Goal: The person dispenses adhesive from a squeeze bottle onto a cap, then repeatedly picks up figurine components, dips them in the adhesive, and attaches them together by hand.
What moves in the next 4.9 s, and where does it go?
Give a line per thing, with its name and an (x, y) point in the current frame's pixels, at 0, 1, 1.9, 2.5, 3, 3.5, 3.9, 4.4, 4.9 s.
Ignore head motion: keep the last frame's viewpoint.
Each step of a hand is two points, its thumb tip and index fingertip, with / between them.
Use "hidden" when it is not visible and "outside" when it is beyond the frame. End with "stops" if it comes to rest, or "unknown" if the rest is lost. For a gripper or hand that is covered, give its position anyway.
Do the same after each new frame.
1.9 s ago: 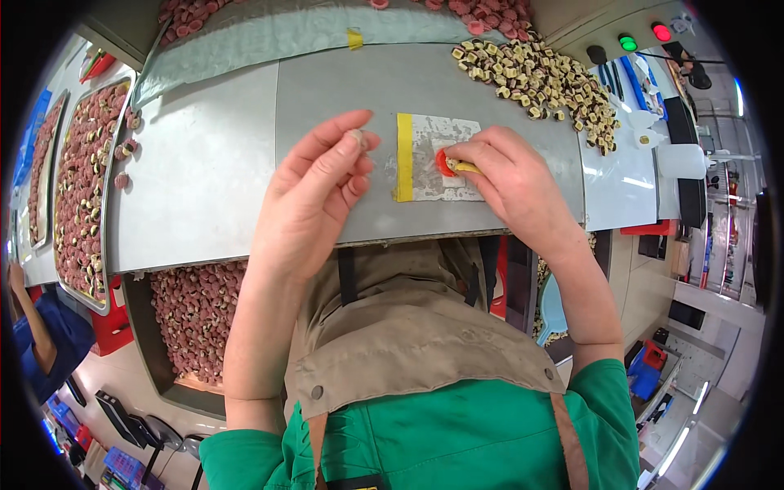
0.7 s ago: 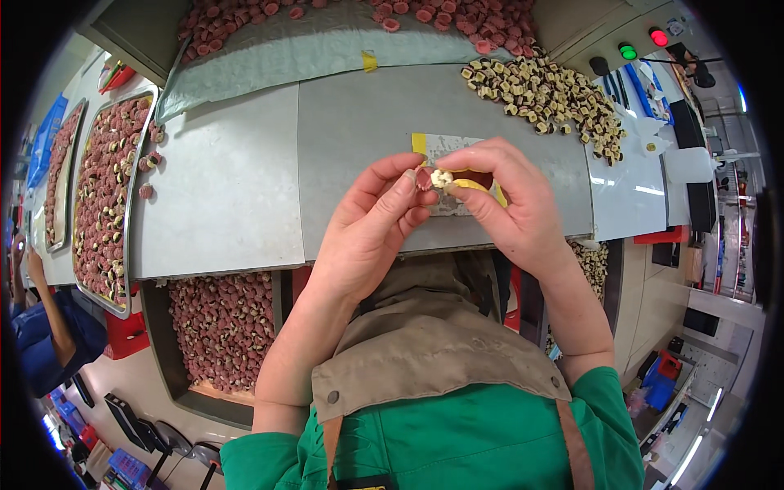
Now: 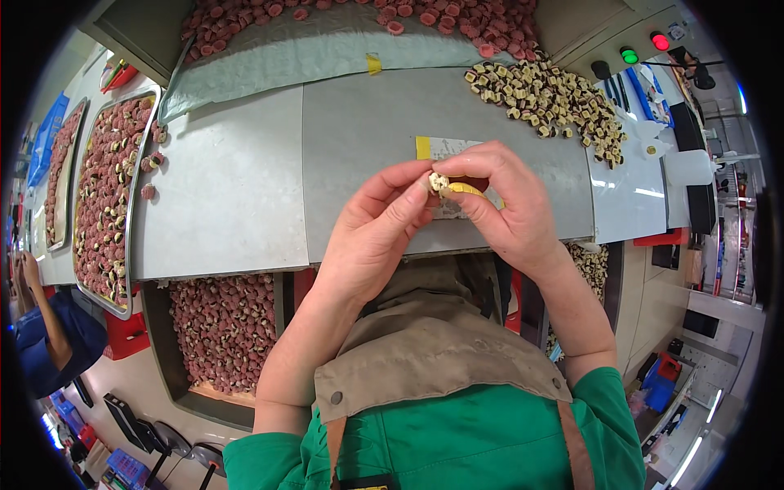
pink figurine hat: (428, 181) (457, 191) hidden hidden hidden hidden hidden hidden hidden
cream and brown figurine head: (439, 183) (460, 198) hidden hidden hidden hidden hidden hidden hidden
pink figurine hat: hidden hidden hidden hidden (434, 157) (428, 179) (430, 178) (433, 180) (442, 183)
cream and brown figurine head: hidden hidden hidden hidden (543, 166) (520, 173) (464, 184) (466, 179) (451, 186)
left hand: (413, 184)/(428, 164) (463, 206)/(421, 145) (287, 68)/(283, 36) (379, 14)/(380, 6) (413, 145)/(431, 137) (407, 173)/(429, 158) (410, 176)/(428, 157) (416, 181)/(430, 162) (431, 186)/(443, 169)
right hand: (453, 192)/(445, 170) (450, 208)/(452, 184) (565, 135)/(568, 121) (556, 166)/(551, 145) (545, 179)/(546, 158) (530, 182)/(527, 166) (478, 193)/(467, 174) (476, 192)/(467, 174) (460, 199)/(456, 174)

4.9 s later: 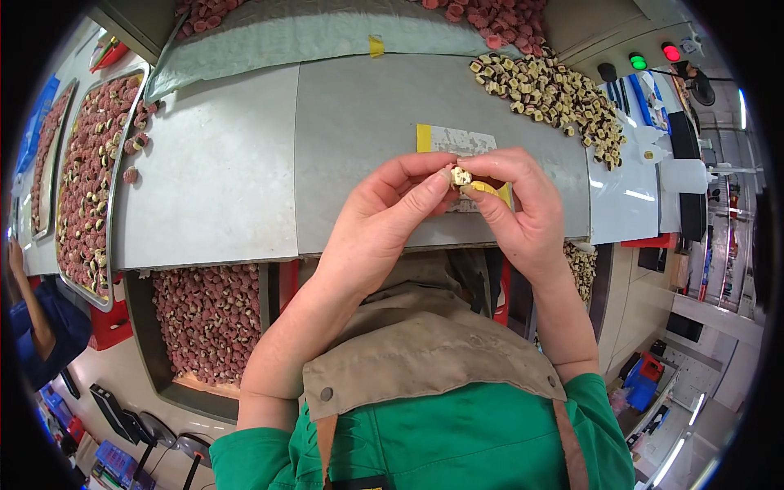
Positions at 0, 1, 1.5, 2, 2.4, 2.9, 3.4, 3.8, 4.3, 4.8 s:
pink figurine hat: (451, 173) (475, 189) (258, 78) hidden hidden hidden hidden hidden hidden hidden
cream and brown figurine head: (461, 176) (480, 196) (263, 82) hidden hidden hidden hidden hidden hidden hidden
cream and brown figurine head: hidden hidden hidden (521, 139) (537, 160) (543, 165) (469, 170) (467, 170) (472, 169) (447, 170)
left hand: (440, 175)/(452, 158) (484, 207)/(461, 146) (277, 86)/(265, 55) (450, 9)/outside (417, 51)/(415, 44) (432, 151)/(451, 138) (418, 161)/(433, 140) (420, 165)/(435, 143) (423, 162)/(442, 146) (434, 167)/(449, 150)
right hand: (470, 191)/(467, 164) (470, 200)/(483, 180) (553, 133)/(558, 113) (546, 145)/(549, 127) (556, 173)/(562, 155) (558, 176)/(554, 158) (488, 183)/(482, 164) (483, 183)/(476, 164) (491, 181)/(485, 159) (468, 182)/(465, 157)

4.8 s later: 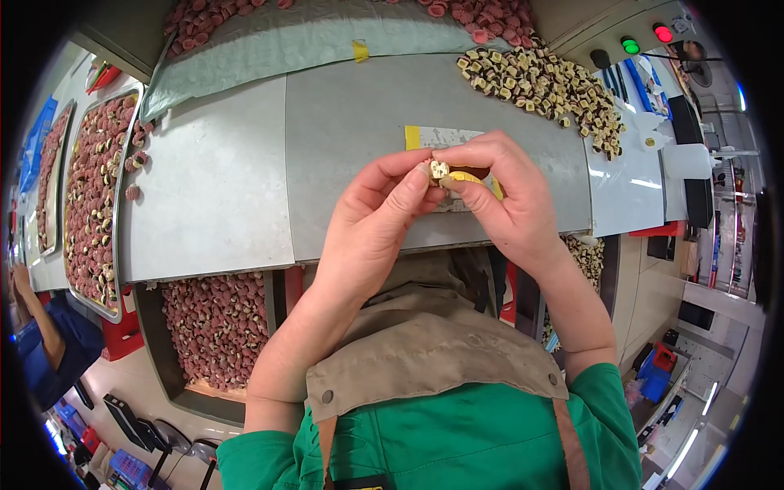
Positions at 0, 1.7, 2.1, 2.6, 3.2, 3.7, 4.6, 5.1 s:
pink figurine hat: (430, 170) (421, 201) (225, 120) stops
cream and brown figurine head: (440, 170) (421, 209) (217, 123) stops
pink figurine hat: hidden hidden hidden (404, 9) (409, 160) (415, 167) (422, 169) (436, 174)
cream and brown figurine head: hidden hidden hidden (550, 148) (535, 151) (535, 159) (459, 172) (473, 168)
left hand: (415, 172)/(432, 153) (467, 189)/(435, 124) (358, 24)/outside (429, 12)/outside (419, 159)/(429, 136) (409, 176)/(420, 154) (399, 172)/(416, 147) (414, 175)/(430, 158)
right hand: (451, 185)/(446, 160) (474, 190)/(484, 163) (554, 113)/(559, 98) (545, 156)/(550, 143) (540, 166)/(540, 142) (543, 165)/(541, 150) (472, 184)/(466, 165) (480, 183)/(472, 160)

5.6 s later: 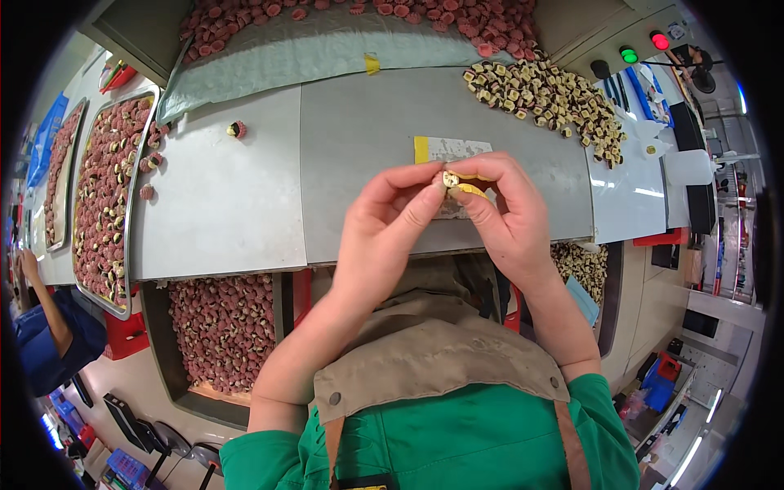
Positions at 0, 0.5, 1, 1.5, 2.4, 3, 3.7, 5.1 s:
pink figurine hat: (442, 180) (460, 192) (461, 204) (463, 215) (298, 136) (203, 104) stops
cream and brown figurine head: (451, 180) (463, 199) (467, 209) (466, 222) (297, 141) (200, 108) stops
pink figurine hat: hidden hidden hidden hidden hidden hidden (449, 148) (455, 171)
cream and brown figurine head: hidden hidden hidden hidden hidden (564, 169) (533, 157) (466, 169)
left hand: (434, 190)/(440, 168) (461, 203)/(426, 142) (477, 219)/(447, 156) (464, 233)/(439, 162) (305, 81)/(306, 45) (451, 33)/(439, 20) (436, 143)/(443, 133) (437, 164)/(455, 155)
right hand: (454, 198)/(453, 171) (449, 216)/(461, 178) (461, 212)/(471, 197) (451, 225)/(461, 208) (531, 114)/(531, 97) (563, 174)/(562, 159) (540, 169)/(539, 152) (475, 183)/(476, 159)

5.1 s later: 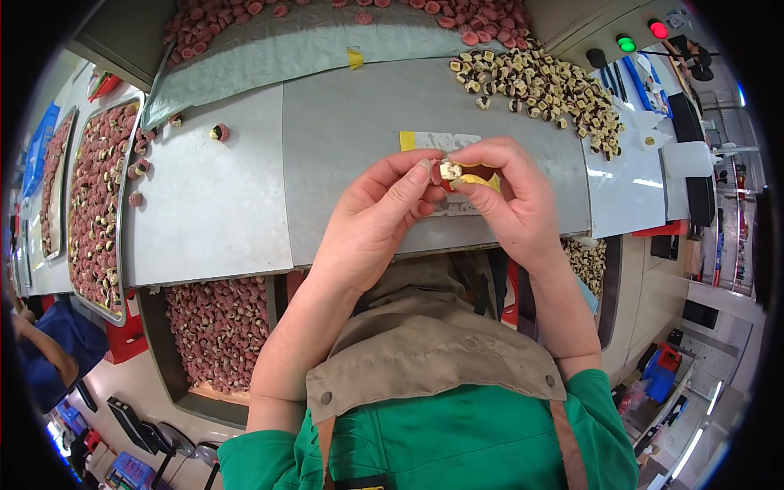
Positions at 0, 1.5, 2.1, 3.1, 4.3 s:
cream and brown figurine head: (450, 170) (443, 187) hidden hidden hidden
pink figurine hat: hidden hidden hidden (422, 149) (394, 162)
cream and brown figurine head: hidden hidden (516, 120) (518, 169) (518, 175)
left hand: (417, 166)/(438, 155) (439, 192)/(433, 147) (416, 26)/(421, 2) (405, 141)/(420, 130) (368, 162)/(393, 141)
right hand: (460, 185)/(459, 159) (473, 188)/(478, 159) (518, 131)/(520, 113) (532, 186)/(531, 162) (529, 183)/(523, 168)

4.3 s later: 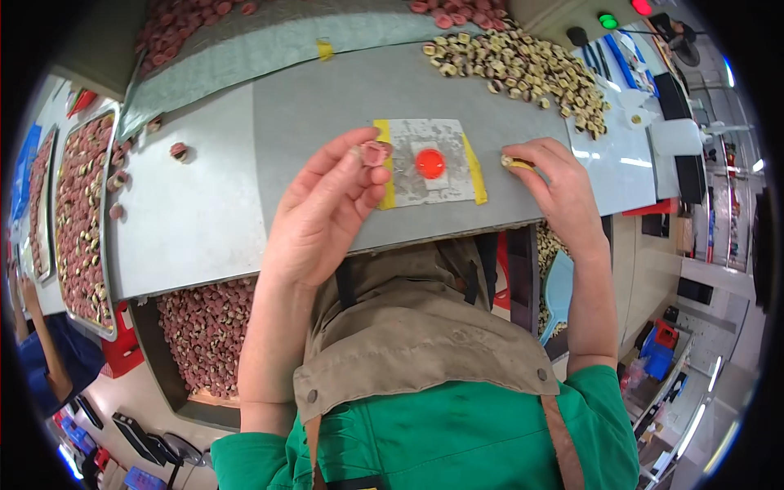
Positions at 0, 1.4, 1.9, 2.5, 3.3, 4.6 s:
pink figurine hat: (372, 153) (395, 163) (401, 166) (431, 180) (430, 201) (179, 109)
cream and brown figurine head: (507, 160) (437, 158) (410, 170) (434, 189) (435, 207) (175, 113)
left hand: (344, 154)/(372, 131) (368, 160)/(393, 143) (384, 160)/(406, 150) (419, 184)/(390, 130) (440, 214)/(395, 138) (441, 13)/(429, 3)
right hand: (518, 169)/(512, 153) (455, 174)/(444, 151) (425, 179)/(420, 153) (422, 208)/(426, 167) (422, 209)/(430, 189) (529, 147)/(536, 132)

